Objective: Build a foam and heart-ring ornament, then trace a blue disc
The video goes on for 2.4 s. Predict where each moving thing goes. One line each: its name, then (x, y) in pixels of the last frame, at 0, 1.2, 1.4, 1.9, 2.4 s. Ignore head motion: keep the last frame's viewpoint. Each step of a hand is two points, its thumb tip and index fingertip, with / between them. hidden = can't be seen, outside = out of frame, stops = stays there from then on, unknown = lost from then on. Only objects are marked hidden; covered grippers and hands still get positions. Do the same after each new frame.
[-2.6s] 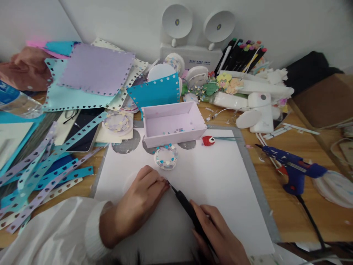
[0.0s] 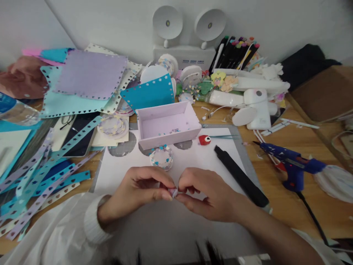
small lilac foam piece: (173, 193) (174, 198) (171, 194) (94, 190) (102, 205)
white foam disc: hidden hidden hidden (128, 217) (149, 203)
left hand: (173, 197)/(176, 188) (173, 205)/(173, 196) (170, 201)/(175, 189) (86, 188)/(101, 187) (97, 201)/(109, 199)
right hand: (178, 196)/(181, 198) (184, 183)/(186, 186) (194, 163)/(196, 175) (149, 256)/(133, 256) (173, 223)/(157, 205)

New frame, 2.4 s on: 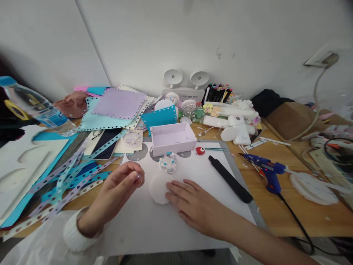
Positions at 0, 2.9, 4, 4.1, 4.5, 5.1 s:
small lilac foam piece: (137, 177) hidden hidden hidden (180, 170) (178, 169)
white foam disc: (162, 188) (173, 187) (176, 181) stops
left hand: (136, 172)/(140, 175) (170, 193)/(176, 187) (176, 173)/(179, 179) (177, 175)/(180, 178) (177, 171)/(179, 173) (178, 172)/(177, 170)

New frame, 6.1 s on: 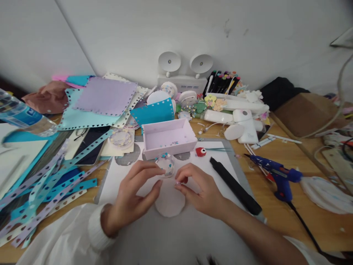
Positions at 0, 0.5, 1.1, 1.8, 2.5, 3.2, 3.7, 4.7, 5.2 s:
small lilac foam piece: (178, 183) (174, 200) (182, 177) (184, 191) (182, 196) (181, 192) (179, 185) (177, 190) (176, 193)
white foam disc: (170, 199) (168, 195) (174, 178) (175, 171) stops
ring ornament with blue hearts: (165, 165) (157, 178) (136, 166) (140, 164) stops
left hand: (160, 181)/(167, 173) (149, 176)/(152, 175) (134, 175)/(138, 171) (183, 192)/(184, 193) (186, 212)/(189, 186) (185, 201)/(186, 184) (181, 187)/(185, 192) (174, 196)/(182, 194) (174, 190)/(177, 200)
right hand: (179, 184)/(179, 185) (175, 201)/(174, 201) (180, 181)/(181, 175) (180, 195)/(181, 190) (180, 200)/(181, 199) (183, 192)/(178, 189) (183, 188)/(178, 184) (181, 192)/(176, 190) (178, 197)/(176, 193)

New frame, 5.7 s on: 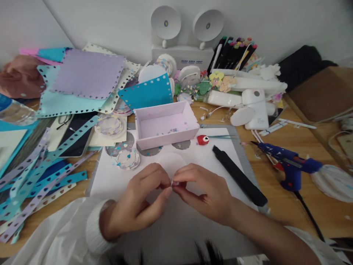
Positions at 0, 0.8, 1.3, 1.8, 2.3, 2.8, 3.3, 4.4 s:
small lilac foam piece: (174, 183) (171, 190) (171, 186) (175, 184) (175, 188) (175, 190) stops
left hand: (166, 187)/(170, 193) (167, 191)/(170, 201) (167, 186)/(165, 199) (167, 187)/(175, 192) (169, 194)/(173, 199) (170, 193)/(171, 202) (171, 193)/(173, 202) (171, 194)/(166, 209)
right hand: (176, 190)/(173, 187) (175, 196)/(172, 197) (175, 193)/(171, 190) (174, 188)/(177, 197) (176, 192)/(176, 199) (175, 194)/(175, 201) (178, 191)/(178, 198) (177, 194)/(178, 201)

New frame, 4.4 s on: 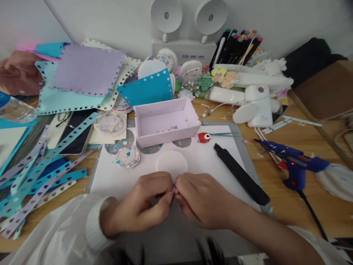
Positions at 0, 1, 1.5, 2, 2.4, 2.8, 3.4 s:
left hand: (171, 192)/(165, 207) (173, 193)/(161, 203) (169, 181)/(165, 205) (176, 192)/(169, 212) (175, 192)/(168, 212) (169, 194)/(165, 211) (164, 190)/(171, 198)

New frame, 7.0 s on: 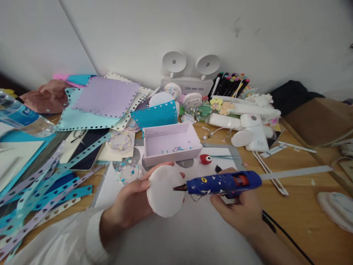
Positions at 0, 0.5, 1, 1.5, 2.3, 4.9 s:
white foam disc: (165, 191) (167, 195) (167, 197) (166, 196) (168, 198) (169, 198)
blue hot glue gun: (223, 183) (225, 191) (225, 192) (227, 195) (231, 199) hidden
left hand: (150, 180)/(173, 164) (152, 190)/(175, 167) (151, 195)/(174, 166) (150, 193)/(173, 166) (150, 195)/(174, 168) (152, 195)/(175, 168)
right hand: (214, 189)/(216, 183) (212, 187)/(218, 189) (213, 188)/(218, 189) (216, 189)/(221, 194) (218, 190)/(223, 195) unknown

